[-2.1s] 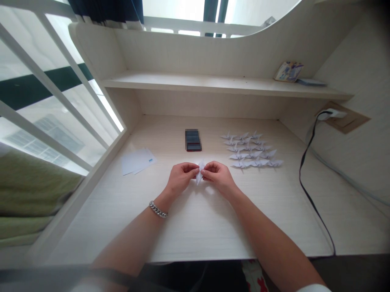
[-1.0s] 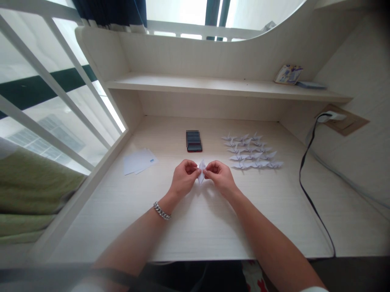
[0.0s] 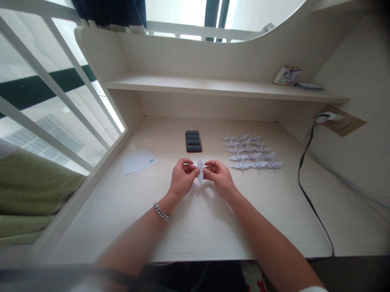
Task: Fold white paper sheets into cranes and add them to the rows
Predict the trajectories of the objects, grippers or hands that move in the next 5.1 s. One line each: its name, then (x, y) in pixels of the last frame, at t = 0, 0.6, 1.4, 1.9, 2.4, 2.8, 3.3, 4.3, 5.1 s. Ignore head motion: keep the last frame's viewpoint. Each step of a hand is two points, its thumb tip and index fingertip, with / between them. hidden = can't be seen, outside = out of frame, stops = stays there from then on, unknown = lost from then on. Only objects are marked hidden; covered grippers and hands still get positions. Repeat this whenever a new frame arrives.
left hand: (201, 170)/(193, 164) (201, 168)/(196, 163) (202, 174)/(202, 170) stops

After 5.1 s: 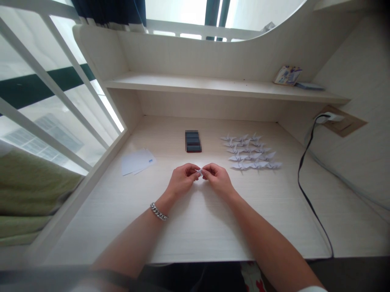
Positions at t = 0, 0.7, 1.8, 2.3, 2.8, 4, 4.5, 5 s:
left hand: (201, 174)/(201, 171) (200, 172)/(199, 172) (199, 172)/(195, 160) (201, 172)/(199, 168) stops

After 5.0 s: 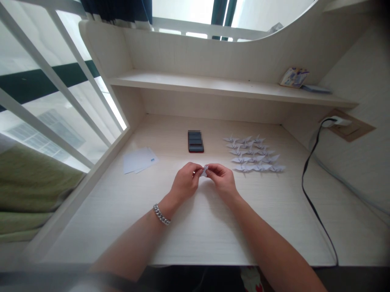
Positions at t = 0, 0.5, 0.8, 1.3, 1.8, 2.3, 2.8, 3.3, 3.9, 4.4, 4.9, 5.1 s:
right hand: (206, 171)/(206, 167) (205, 173)/(204, 169) (206, 172)/(205, 168) (204, 174)/(203, 170) (204, 174)/(203, 171) (206, 172)/(205, 169) (205, 173)/(204, 173) (202, 177)/(201, 173) (204, 175)/(205, 177) (205, 174)/(204, 172) (207, 172)/(206, 167) (207, 172)/(207, 167)

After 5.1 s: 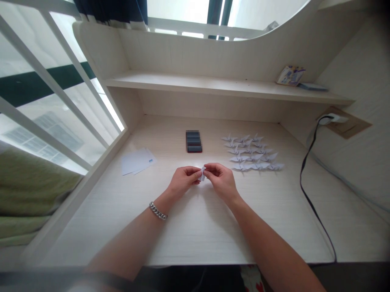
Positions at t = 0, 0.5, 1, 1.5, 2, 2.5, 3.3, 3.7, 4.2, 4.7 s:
right hand: (205, 172)/(205, 166) (204, 172)/(204, 168) (204, 174)/(205, 172) (204, 176)/(203, 175) (206, 176)/(203, 176) (206, 178)/(205, 178) (206, 175)/(204, 177) (206, 174)/(202, 174) (207, 173)/(202, 173) (206, 171)/(204, 171)

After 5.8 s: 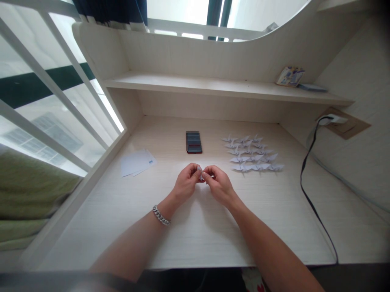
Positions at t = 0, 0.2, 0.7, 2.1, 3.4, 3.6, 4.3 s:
right hand: (204, 173)/(203, 175) (204, 174)/(203, 175) (206, 172)/(204, 174) (207, 169)/(205, 172) (206, 173)/(204, 167) (207, 173)/(203, 167) (208, 171)/(206, 166)

